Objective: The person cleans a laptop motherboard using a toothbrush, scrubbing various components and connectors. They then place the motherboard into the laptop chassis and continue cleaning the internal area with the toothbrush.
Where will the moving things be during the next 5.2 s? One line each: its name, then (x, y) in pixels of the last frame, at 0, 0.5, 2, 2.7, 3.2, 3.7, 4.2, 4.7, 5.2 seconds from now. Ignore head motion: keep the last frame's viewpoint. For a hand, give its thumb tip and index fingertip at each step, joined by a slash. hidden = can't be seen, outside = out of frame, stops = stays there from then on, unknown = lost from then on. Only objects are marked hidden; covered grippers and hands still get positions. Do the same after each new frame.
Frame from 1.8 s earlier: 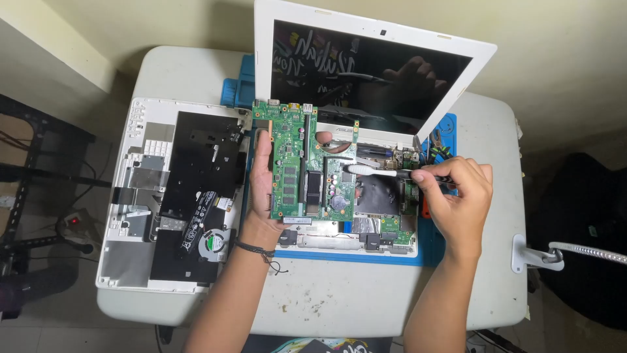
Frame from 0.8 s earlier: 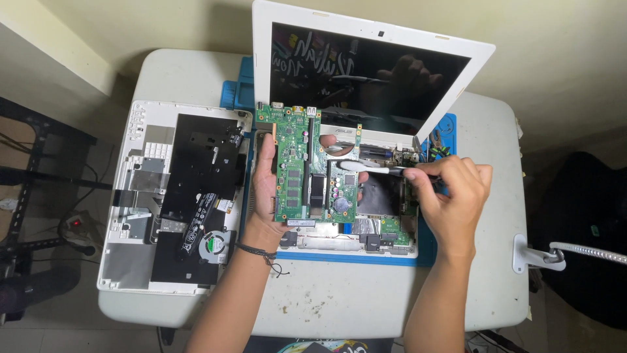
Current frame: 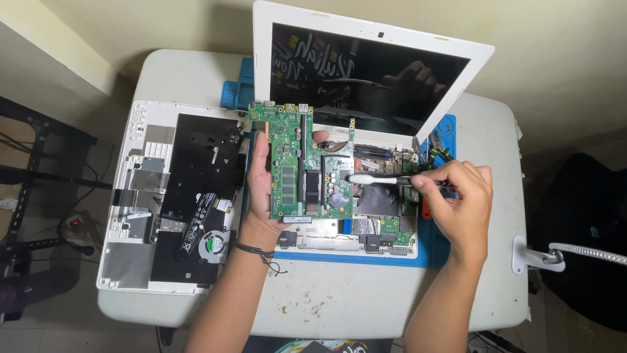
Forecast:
white and black toothbrush: (402, 180) (386, 174) (384, 193) (376, 199) (391, 205) (395, 185) (397, 174) (389, 183) (396, 176)
left hand: (263, 133)/(331, 129) (275, 139)/(339, 143) (267, 135)/(332, 137) (264, 135)/(324, 128) (261, 135)/(317, 124) (271, 136)/(330, 134) (271, 135)/(336, 137) (274, 138)/(338, 141) (274, 137)/(337, 142)
right hand: (411, 173)/(425, 185) (396, 171)/(411, 178) (389, 187)/(409, 195) (381, 194)/(398, 197) (396, 198)/(412, 202) (402, 179)/(416, 186) (405, 169)/(420, 180) (398, 178)/(413, 186) (406, 171)/(421, 180)

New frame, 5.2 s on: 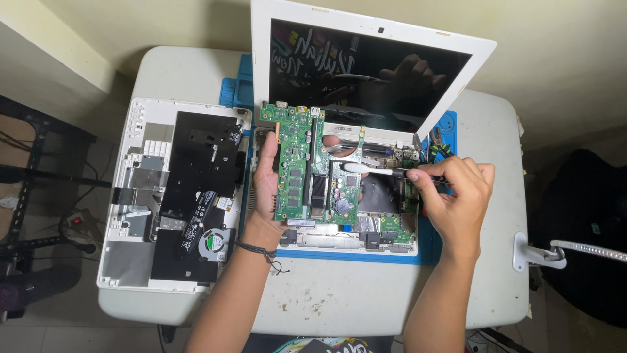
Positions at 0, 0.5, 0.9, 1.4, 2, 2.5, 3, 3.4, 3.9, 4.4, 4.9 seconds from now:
green laptop motherboard: (310, 168) (304, 165) (303, 164) (294, 161) (305, 164) (298, 160) (297, 161) (301, 165) stops
white and black toothbrush: (397, 174) (392, 190) (387, 197) (389, 197) (376, 207) (405, 191) (400, 191) (400, 172) (381, 175) (383, 172) (411, 150)
left hand: (274, 135)/(337, 139) (269, 135)/(332, 131) (267, 133)/(330, 129) (259, 134)/(315, 122) (269, 133)/(332, 132) (261, 134)/(319, 124) (261, 132)/(319, 125) (268, 136)/(326, 133) (262, 137)/(330, 136) stops
right hand: (407, 168)/(422, 178) (397, 186)/(415, 192) (391, 190)/(409, 196) (395, 190)/(409, 195) (380, 200)/(399, 202) (411, 183)/(423, 191) (403, 188)/(417, 190) (406, 167)/(418, 176) (383, 185)/(395, 183) (390, 180)/(401, 172) (417, 165)/(418, 158)

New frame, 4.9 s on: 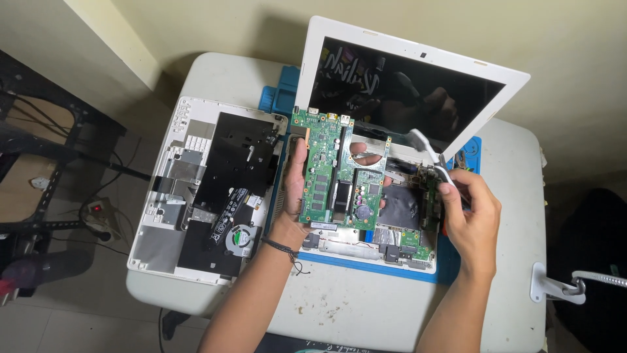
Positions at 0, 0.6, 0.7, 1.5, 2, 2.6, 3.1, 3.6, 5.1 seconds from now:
green laptop motherboard: (334, 174) (331, 171) (333, 173) (344, 178) (337, 181) (347, 185) (351, 187) (333, 179) (346, 183)
white and black toothbrush: (440, 169) (417, 192) (413, 188) (366, 135) (374, 138) (378, 152) (375, 143) (395, 141) (392, 154)
left hand: (302, 140)/(365, 144) (297, 140)/(362, 140) (301, 142)/(362, 143) (318, 145)/(358, 142) (313, 140)/(368, 148) (325, 149)/(364, 157) (319, 149)/(366, 154) (302, 143)/(356, 138) (319, 153)/(367, 155)
right hand: (445, 184)/(446, 178) (432, 191)/(425, 191) (428, 188)/(423, 190) (382, 137)/(384, 138) (398, 139)/(393, 148) (395, 153)/(397, 156) (390, 143)/(392, 148) (411, 139)/(413, 147) (408, 150)/(411, 157)

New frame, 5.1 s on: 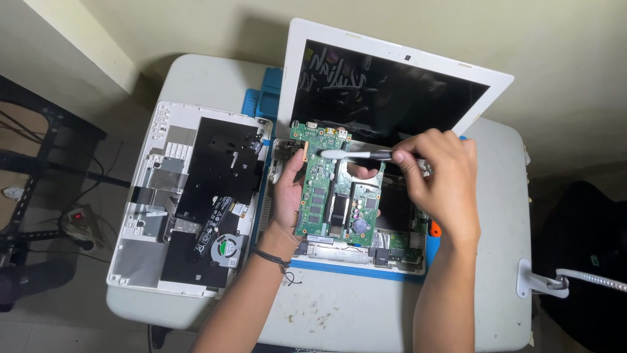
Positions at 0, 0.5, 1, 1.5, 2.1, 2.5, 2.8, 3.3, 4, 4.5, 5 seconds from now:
green laptop motherboard: (332, 186) (339, 189) (335, 187) (339, 186) (342, 189) (337, 188) (340, 189) (344, 190) (336, 183) stops
white and black toothbrush: (377, 155) (374, 141) (383, 154) (392, 144) (383, 138) (366, 165) (377, 156) (399, 162) (382, 167) (361, 177) (409, 140)
left hand: (304, 156)/(352, 157) (313, 158)/(358, 154) (311, 154)/(349, 149) (315, 155)/(356, 156) (318, 158)/(365, 162) (311, 158)/(359, 161) (315, 161)/(361, 159) (320, 159)/(365, 159) (307, 151)/(346, 143) (310, 148)/(339, 149) (308, 151)/(347, 146)
right hand: (393, 151)/(397, 158) (390, 140)/(393, 145) (399, 150)/(402, 157) (405, 144)/(409, 148) (397, 139)/(400, 143) (382, 160)/(388, 163) (390, 151)/(393, 157) (413, 159)/(418, 163) (398, 162)/(405, 166) (374, 172)/(384, 175) (424, 139)/(426, 144)

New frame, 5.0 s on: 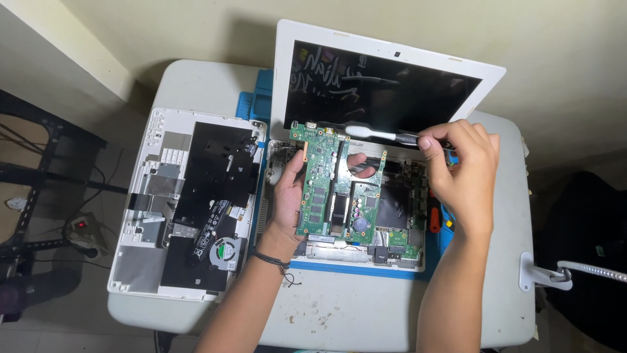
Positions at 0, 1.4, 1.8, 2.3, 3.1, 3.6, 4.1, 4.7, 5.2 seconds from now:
green laptop motherboard: (332, 185) (329, 183) (332, 185) (326, 182) (324, 180) stops
white and black toothbrush: (403, 138) (378, 163) (361, 168) (367, 190) (354, 216) (394, 205) (382, 196) (382, 211) (374, 212)
left hand: (302, 153)/(342, 147) (299, 150)/(334, 139) (306, 150)/(332, 147) (297, 149)/(330, 140) (293, 149)/(330, 141) (289, 146)/(328, 137) (293, 147)/(332, 138) stops
right hand: (418, 136)/(420, 142) (393, 158)/(401, 163) (378, 167)/(382, 171) (383, 188)/(385, 192) (364, 209)/(372, 214) (408, 202)/(408, 204) (397, 192)/(397, 194) (395, 206)/(400, 209) (387, 206)/(391, 209)

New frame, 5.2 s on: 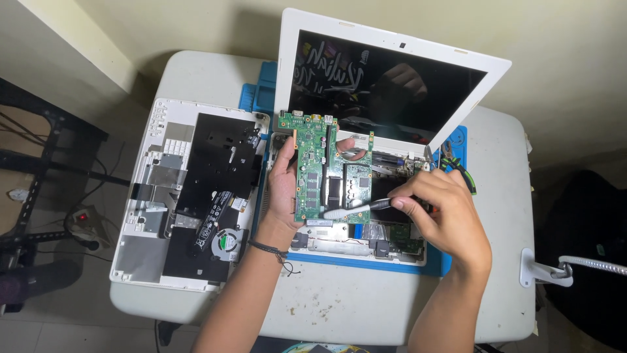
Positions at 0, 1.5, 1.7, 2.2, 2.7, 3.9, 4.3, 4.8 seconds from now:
white and black toothbrush: (377, 205) (390, 218) (388, 217) (407, 183) (415, 181) (411, 179) (409, 194) (389, 217)
right hand: (390, 199)/(394, 202) (403, 215)/(402, 217) (401, 214)/(399, 214) (423, 186)/(418, 186) (430, 181)/(426, 182) (427, 177)/(425, 181) (424, 193)/(421, 198) (401, 211)/(402, 214)

